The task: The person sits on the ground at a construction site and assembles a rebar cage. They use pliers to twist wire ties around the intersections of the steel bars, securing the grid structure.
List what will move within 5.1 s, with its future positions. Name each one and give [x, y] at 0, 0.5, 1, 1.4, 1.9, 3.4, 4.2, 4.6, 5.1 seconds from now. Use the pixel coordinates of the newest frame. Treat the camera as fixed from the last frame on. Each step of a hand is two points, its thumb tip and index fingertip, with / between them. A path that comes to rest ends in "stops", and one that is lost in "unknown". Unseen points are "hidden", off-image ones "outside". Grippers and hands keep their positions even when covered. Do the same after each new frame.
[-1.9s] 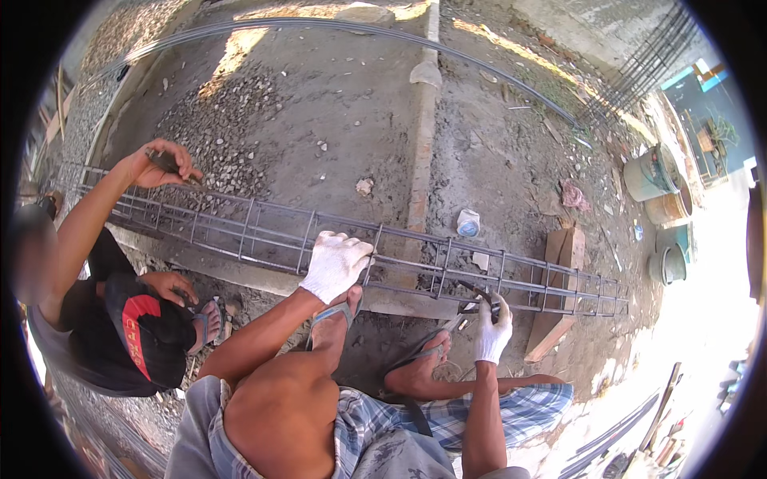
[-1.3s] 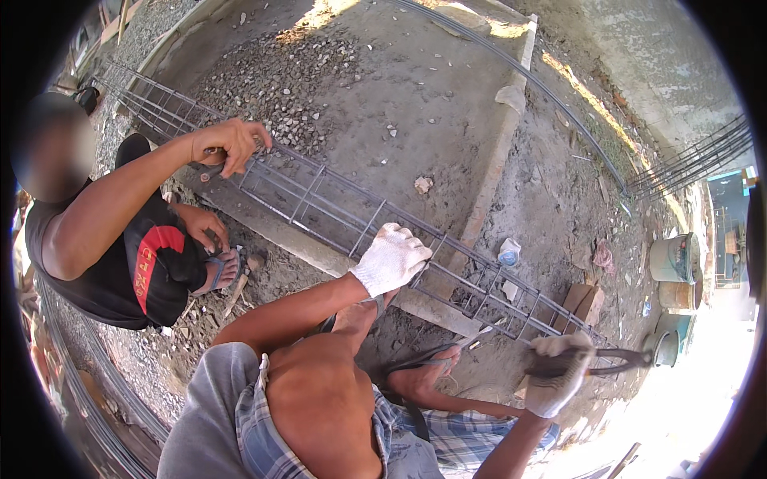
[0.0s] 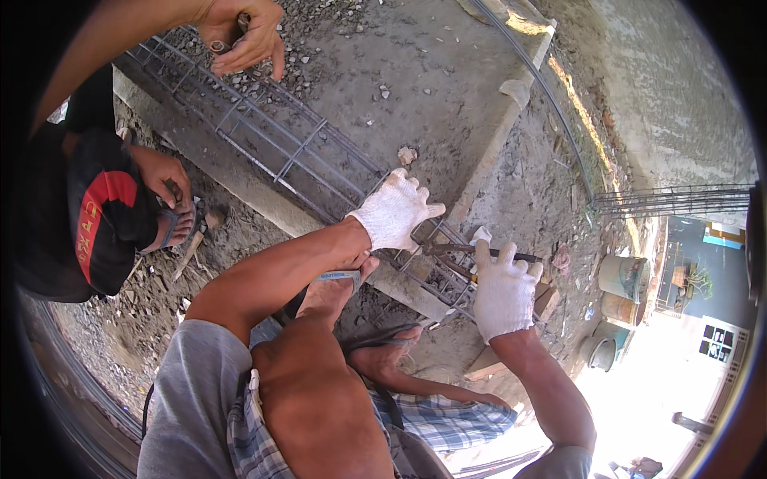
steel pliers with yellow-banded handles: [465, 254] [455, 263] [455, 264] [451, 281] [450, 267] [454, 271] [423, 296] [458, 334] [455, 340]
left hand: [412, 247]/[437, 210] [412, 247]/[440, 215] [414, 247]/[442, 215] [413, 245]/[440, 215] [411, 252]/[437, 220] [415, 246]/[443, 213] [410, 238]/[439, 208] [407, 236]/[436, 209] [416, 246]/[409, 227]
right hand: [493, 275]/[489, 244] [486, 281]/[486, 253] [485, 287]/[487, 264] [444, 318]/[451, 316] [470, 297]/[481, 286] [480, 305]/[486, 275] [429, 320]/[415, 316] [444, 373]/[445, 337] [443, 353]/[433, 342]

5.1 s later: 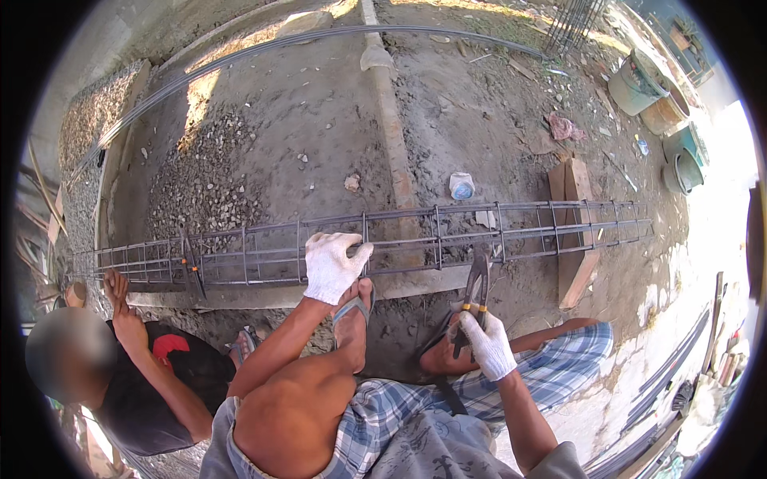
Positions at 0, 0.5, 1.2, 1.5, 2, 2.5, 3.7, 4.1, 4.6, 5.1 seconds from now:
steel pliers with yellow-banded handles: [475, 296] [522, 281] hidden hidden hidden hidden [454, 259] stops
left hand: [370, 249]/[357, 240] [357, 267]/[347, 237] [329, 281]/[326, 256] [305, 263]/[300, 244] [254, 287]/[248, 276] [267, 345]/[263, 340] [321, 299]/[321, 299] [323, 292]/[319, 288] [333, 295]/[327, 290] [336, 291]/[330, 283]
right hand: [464, 316]/[453, 312] [498, 267]/[498, 255] [613, 332]/[618, 310] [570, 365]/[569, 359] [464, 358]/[477, 347] [469, 363]/[483, 351] [475, 298]/[473, 301] [463, 309]/[457, 308] [373, 325]/[377, 326] [366, 335]/[376, 328]

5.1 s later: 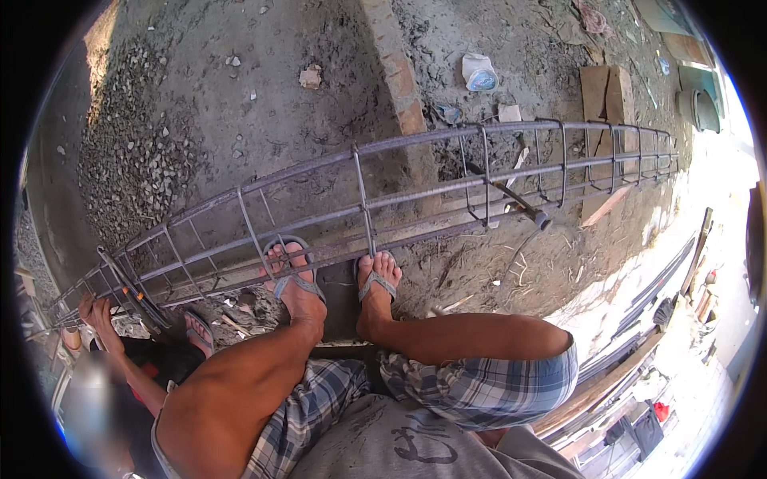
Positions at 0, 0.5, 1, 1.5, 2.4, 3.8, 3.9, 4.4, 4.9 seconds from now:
thin piece of tie wire: hidden hidden [610, 326] [382, 304] [384, 276] [379, 201] [374, 204] [367, 202] [372, 210]
left hand: [322, 235]/[311, 222] [177, 330]/[178, 304] unknown
right hand: [366, 266]/[375, 252] [433, 251]/[434, 241] [638, 318]/[645, 313] [395, 318]/[397, 299] [415, 304]/[411, 287] [381, 209]/[381, 201] [380, 204]/[384, 194] [370, 208]/[368, 209] [380, 228]/[375, 219]

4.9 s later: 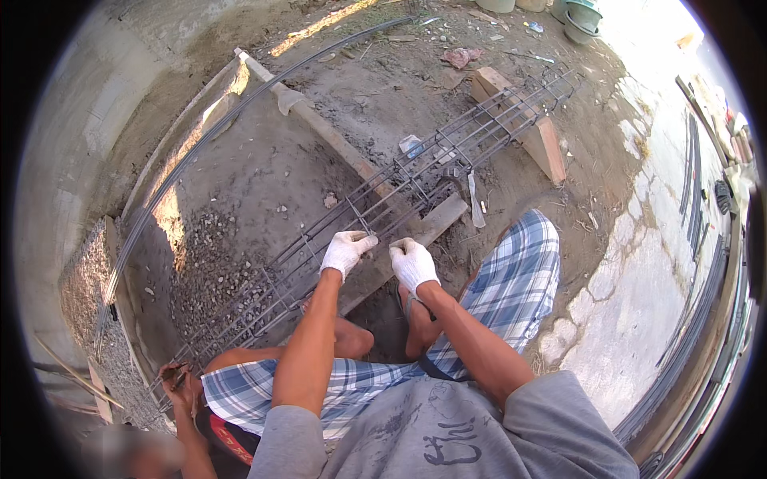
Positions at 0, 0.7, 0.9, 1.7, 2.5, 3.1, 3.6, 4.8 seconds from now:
steel pliers with yellow-banded handles: [436, 195] [436, 195] [436, 195] [436, 195] [436, 195] [436, 195] [434, 198] [415, 275]
thin piece of tie wire: [382, 244] [367, 245] [368, 245] [370, 248] [375, 241] stops
left hand: [376, 241]/[371, 241] [370, 236]/[371, 236] [369, 237]/[370, 235] [375, 260]/[373, 257] [374, 240]/[372, 240] [374, 240]/[372, 243] [374, 245]/[367, 242] [378, 243]/[378, 244]
right hand: [389, 250]/[388, 252] [359, 266]/[362, 249] [358, 271]/[365, 251] [372, 245]/[370, 255] [376, 247]/[379, 241] [385, 250]/[388, 248] [423, 214]/[437, 208] [413, 279]/[409, 271]

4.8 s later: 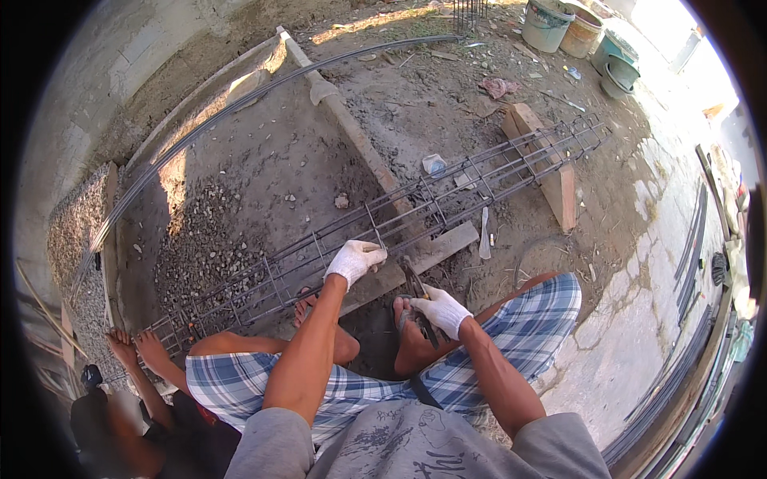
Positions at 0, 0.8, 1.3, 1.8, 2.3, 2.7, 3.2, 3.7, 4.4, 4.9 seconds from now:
steel pliers with yellow-banded handles: [419, 295] [405, 291] [404, 287] [409, 288] [416, 279] [407, 280] [397, 286] [404, 290] [411, 290] [408, 285]
left hand: [386, 254]/[385, 255] [386, 255]/[383, 254] [385, 255]/[381, 253] [386, 256]/[383, 253] [386, 256]/[385, 256] [387, 241]/[383, 255] [390, 248]/[383, 253] [389, 247]/[382, 251] [390, 245]/[384, 251] [384, 236]/[380, 253]
right hand: [415, 297]/[411, 288] [409, 310]/[402, 277] [407, 301]/[403, 266] [401, 291]/[403, 292] [416, 297]/[428, 284] [410, 297]/[407, 280] [395, 293]/[399, 295] [394, 297]/[395, 302] [408, 298]/[404, 310] [413, 292]/[409, 296]

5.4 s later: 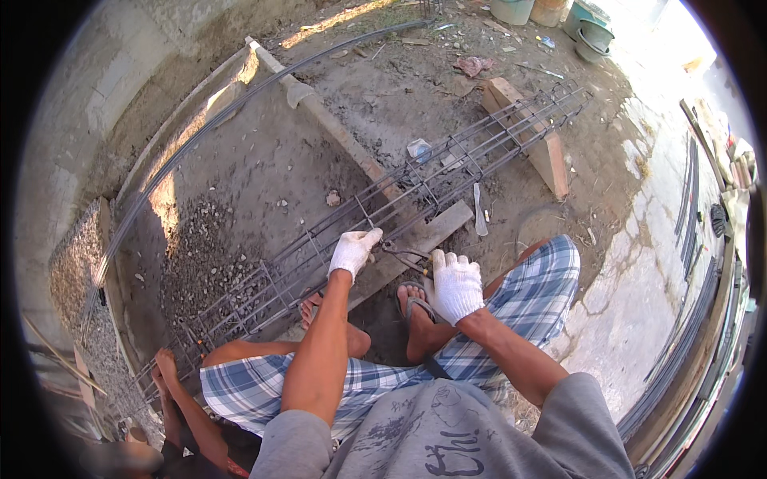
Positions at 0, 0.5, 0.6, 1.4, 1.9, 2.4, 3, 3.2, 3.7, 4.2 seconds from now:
steel pliers with yellow-banded handles: [416, 261] [410, 268] [411, 269] [416, 262] [414, 269] [414, 268] [446, 247] [461, 209] [434, 214] hidden
left hand: [381, 231]/[375, 244] [380, 231]/[376, 243] [379, 229]/[375, 244] [358, 214]/[373, 240] [357, 214]/[373, 240] [359, 215]/[374, 240] [382, 230]/[379, 245] [381, 238]/[377, 247] [377, 237]/[373, 247] [360, 224]/[349, 229]
right hand: [424, 282]/[438, 259] [415, 283]/[420, 285] [413, 283]/[423, 284] [427, 282]/[439, 261] [414, 295]/[431, 272] [419, 292]/[431, 260] [434, 257]/[433, 254] [442, 213]/[441, 208] [426, 218]/[448, 208] [541, 249]/[545, 243]

